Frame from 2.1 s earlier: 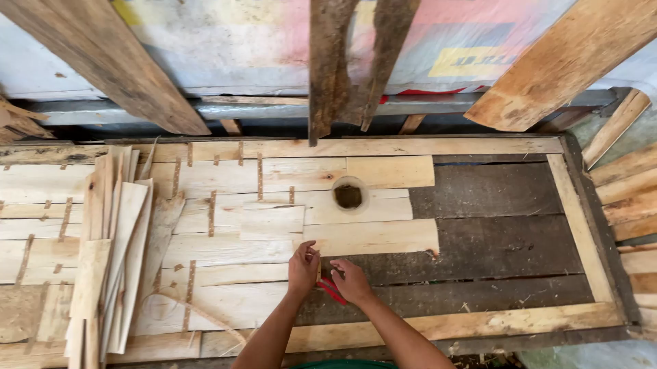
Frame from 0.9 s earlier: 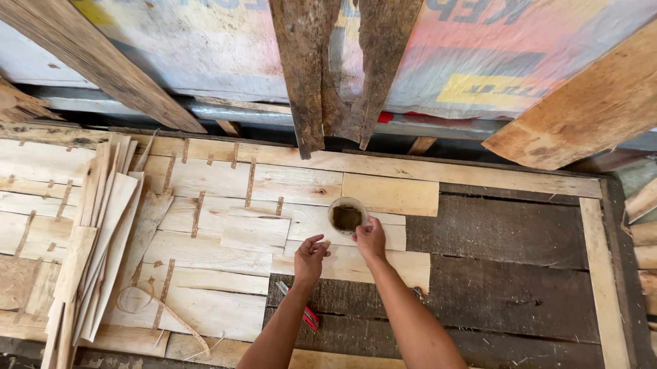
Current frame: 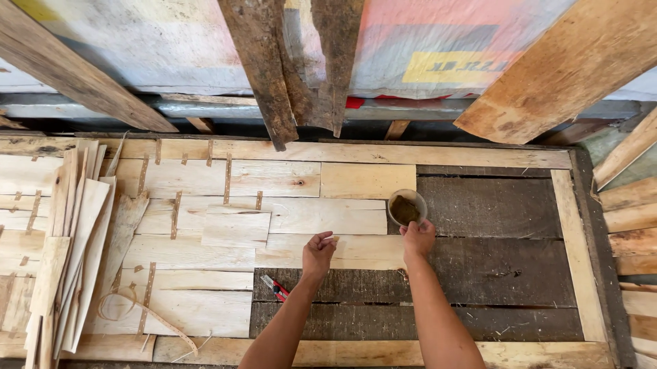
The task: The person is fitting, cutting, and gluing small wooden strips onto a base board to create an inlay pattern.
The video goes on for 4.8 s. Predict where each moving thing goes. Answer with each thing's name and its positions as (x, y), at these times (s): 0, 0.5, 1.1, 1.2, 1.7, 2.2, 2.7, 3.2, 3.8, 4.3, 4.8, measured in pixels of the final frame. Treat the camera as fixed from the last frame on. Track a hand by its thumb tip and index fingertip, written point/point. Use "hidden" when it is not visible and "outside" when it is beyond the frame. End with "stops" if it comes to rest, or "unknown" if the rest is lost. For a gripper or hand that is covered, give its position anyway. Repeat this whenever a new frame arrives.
clear plastic cup with brown sponge: (407, 208) (416, 213) (416, 213) (416, 213) (416, 213) (416, 213) (416, 213) (416, 210) (412, 206) (381, 184) (379, 188)
short strip of brown paper tape: (331, 239) (349, 248) (363, 253) (364, 253) (386, 253) (412, 221) (417, 216) (423, 213) (420, 209) (388, 185) (383, 188)
left hand: (335, 242)/(332, 234) (350, 250)/(345, 236) (355, 257)/(354, 251) (358, 255)/(357, 250) (377, 248)/(382, 252) (402, 222)/(398, 225) (406, 220)/(402, 217) (407, 221)/(402, 221) (408, 220)/(405, 219) (378, 197)/(375, 199) (375, 201)/(373, 201)
right hand: (412, 222)/(421, 218) (383, 239)/(381, 238) (375, 249)/(373, 251) (375, 250)/(373, 248) (390, 246)/(389, 244) (424, 218)/(423, 216) (427, 211)/(433, 203) (409, 216)/(428, 217) (408, 212)/(424, 214) (380, 190)/(397, 191) (377, 192)/(395, 193)

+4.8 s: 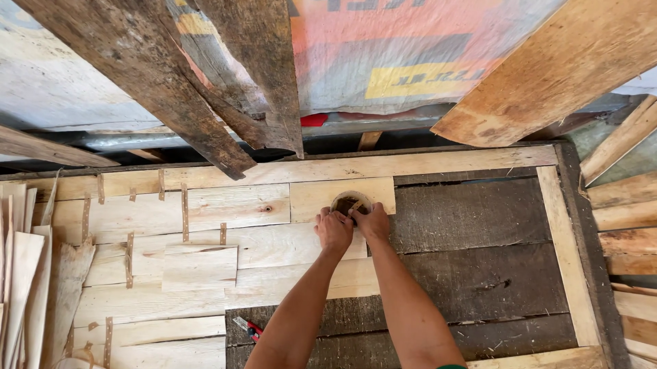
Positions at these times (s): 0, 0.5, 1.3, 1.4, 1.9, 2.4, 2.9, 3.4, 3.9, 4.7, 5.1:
clear plastic cup with brown sponge: (351, 207) (352, 209) (380, 217) (389, 223) (398, 233) stops
short strip of brown paper tape: (356, 206) (351, 218) (334, 229) (333, 229) (322, 230) (316, 216) (311, 176) (310, 178) (312, 178) (325, 183) (327, 184)
left hand: (348, 222)/(346, 222) (346, 233)/(344, 238) (325, 249)/(328, 251) (323, 249)/(326, 254) (318, 252)/(320, 255) (304, 248)/(308, 247) (282, 197)/(275, 175) (284, 196)/(280, 175) (283, 198)/(281, 176) (277, 202)/(279, 180) (274, 202)/(277, 180)
right hand: (349, 211)/(370, 210) (352, 208)/(370, 213) (398, 221)/(393, 216) (408, 229)/(403, 224) (348, 237)/(346, 236) (314, 226)/(313, 229) (312, 187)/(316, 185) (311, 190)/(315, 189) (312, 190)/(317, 189) (322, 190)/(321, 191) (324, 191)/(322, 190)

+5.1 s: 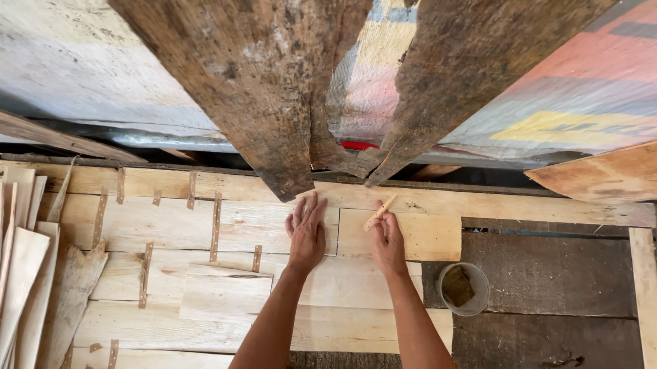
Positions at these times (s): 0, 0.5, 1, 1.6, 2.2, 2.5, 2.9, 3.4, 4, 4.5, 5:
short strip of brown paper tape: (380, 212) (376, 211) (355, 213) (338, 224) stops
left hand: (318, 226)/(325, 201) (343, 237)/(335, 204) (337, 236)/(335, 201) (329, 242)/(332, 199) (332, 239)/(342, 202) (335, 237)/(342, 201) stops
right hand: (377, 220)/(374, 218) (372, 220)/(370, 217) (351, 225)/(349, 230) (339, 227)/(338, 233) (341, 226)/(345, 235) (341, 226)/(345, 236) (340, 227)/(345, 235) (351, 227)/(354, 237) (344, 197)/(353, 198) stops

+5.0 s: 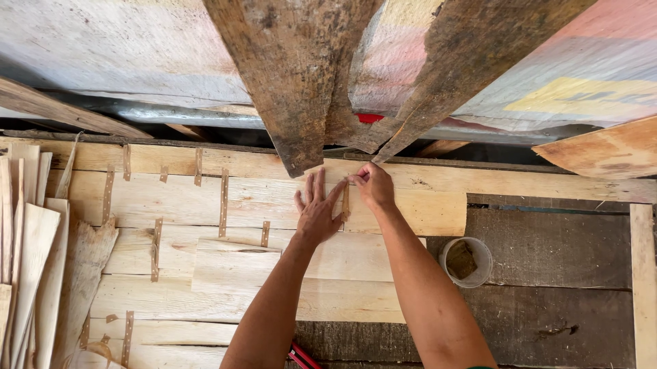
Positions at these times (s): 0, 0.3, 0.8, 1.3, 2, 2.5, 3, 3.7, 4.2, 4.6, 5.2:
left hand: (342, 218)/(346, 180) (342, 219)/(345, 181) (347, 219)/(345, 181) (345, 221)/(345, 181) (347, 221)/(344, 181) (344, 224)/(344, 182) (343, 225)/(344, 182) (339, 209)/(344, 184) (332, 208)/(345, 185) (344, 216)/(343, 182) (343, 217)/(332, 180)
right hand: (347, 178)/(359, 178) (346, 179)/(360, 179) (348, 179)/(360, 179) (345, 183)/(360, 178) (345, 187)/(362, 178) (344, 194)/(360, 176) (343, 200)/(358, 180) (339, 220)/(354, 189) (340, 220)/(354, 189) (345, 182)/(363, 178) (341, 180)/(362, 183)

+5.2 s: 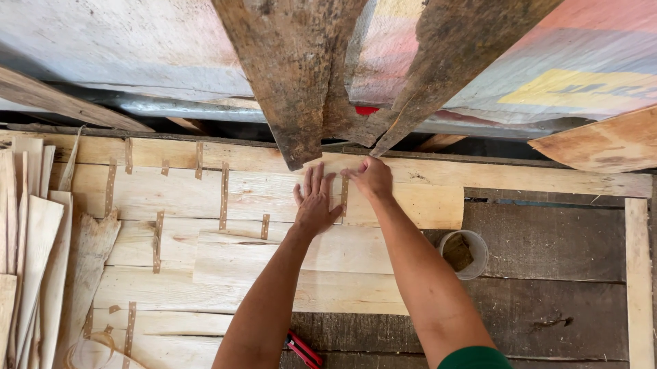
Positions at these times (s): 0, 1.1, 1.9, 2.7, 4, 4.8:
left hand: (342, 209)/(332, 173) (334, 210)/(335, 175) (332, 240)/(323, 216) (329, 241)/(322, 215) (330, 203)/(331, 181) (330, 208)/(333, 183)
right hand: (340, 173)/(361, 176) (341, 217)/(352, 189) (339, 215)/(348, 182) (336, 211)/(348, 175) (338, 204)/(348, 167) (339, 213)/(351, 167)

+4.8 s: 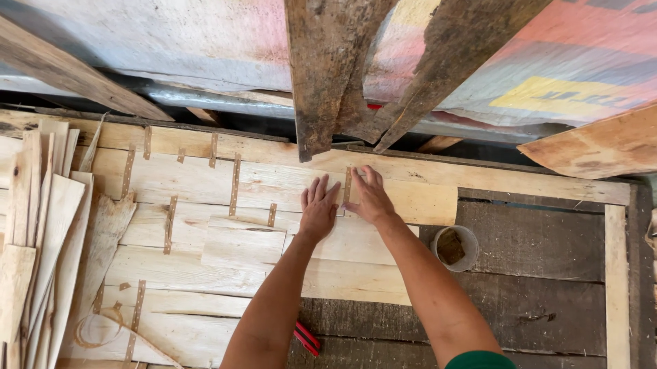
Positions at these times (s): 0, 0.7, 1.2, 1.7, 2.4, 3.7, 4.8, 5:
red utility knife: (305, 337) (305, 337) (305, 337) (305, 337) (305, 337) (305, 337) (270, 338) (270, 335)
long curled length of brown paper tape: (121, 325) (121, 325) (121, 325) (121, 325) (121, 325) (121, 325) (105, 323) (95, 326)
left hand: (334, 206)/(338, 182) (330, 216)/(337, 184) (341, 234)/(337, 209) (340, 235)/(335, 210) (340, 250)/(334, 225) (343, 323)/(340, 301) (159, 335)/(141, 326) (149, 340)/(128, 335)
right hand: (342, 211)/(355, 168) (343, 215)/(354, 168) (341, 216)/(353, 168) (345, 204)/(354, 168) (360, 237)/(372, 211) (371, 329)/(372, 307) (290, 330)/(295, 325) (290, 334)/(294, 329)

